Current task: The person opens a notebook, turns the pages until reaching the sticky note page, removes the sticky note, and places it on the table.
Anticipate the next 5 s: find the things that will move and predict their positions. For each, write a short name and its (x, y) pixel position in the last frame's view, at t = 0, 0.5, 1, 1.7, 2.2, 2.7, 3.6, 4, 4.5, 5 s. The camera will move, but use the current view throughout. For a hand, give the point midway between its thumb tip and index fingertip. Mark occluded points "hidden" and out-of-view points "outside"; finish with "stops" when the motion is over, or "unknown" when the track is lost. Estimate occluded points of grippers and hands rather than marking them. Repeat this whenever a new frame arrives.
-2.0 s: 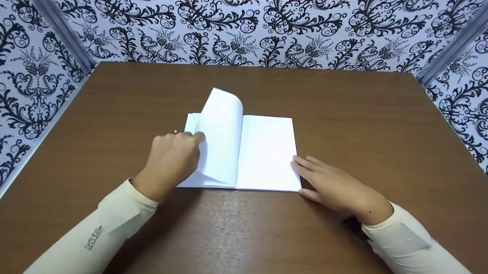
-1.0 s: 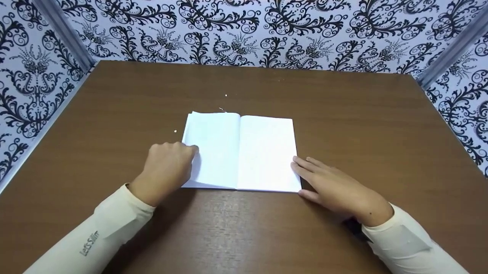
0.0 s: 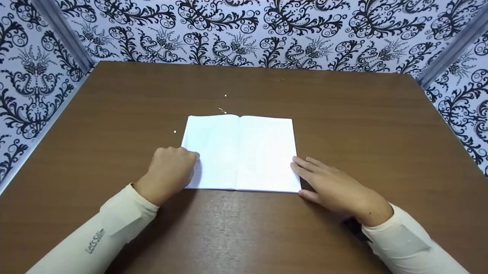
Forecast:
left hand: (187, 166) (201, 166) (241, 155) (263, 179) (263, 179) (262, 178) (259, 177) (256, 178) (257, 173) (258, 166)

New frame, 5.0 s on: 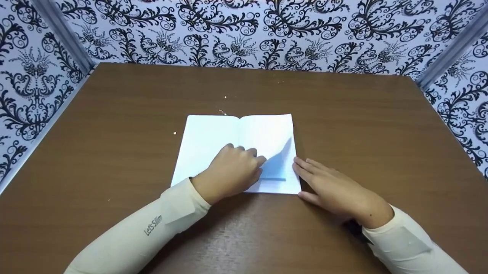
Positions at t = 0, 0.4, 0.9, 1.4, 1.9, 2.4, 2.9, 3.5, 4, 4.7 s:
left hand: (258, 168) (262, 159) (258, 146) (251, 138) (225, 137) (205, 141) (187, 152) (176, 163) (175, 166) (178, 169)

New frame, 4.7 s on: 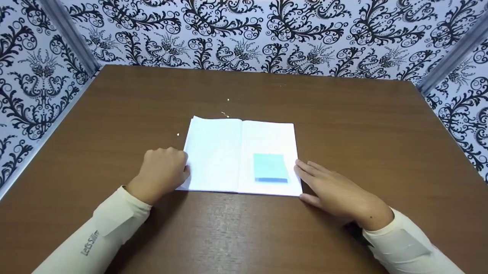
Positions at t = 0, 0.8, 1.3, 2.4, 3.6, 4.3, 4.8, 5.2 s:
blue sticky note: (270, 167) (270, 167) (270, 167) (270, 167) (261, 169) (260, 159) (265, 155) (271, 151)
left hand: (181, 170) (200, 155) (235, 149) (248, 172) stops

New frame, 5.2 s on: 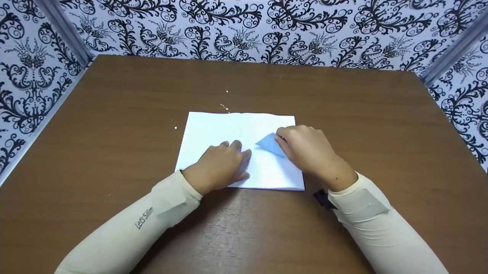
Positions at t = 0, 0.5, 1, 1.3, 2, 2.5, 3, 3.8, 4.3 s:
blue sticky note: (271, 145) (276, 139) (281, 134) (283, 131) (290, 122) (297, 120) (309, 130) (312, 144) (317, 147)
right hand: (279, 144) (285, 136) (292, 130) (294, 125) (299, 120) (303, 120) (316, 129) (319, 153) (317, 163)

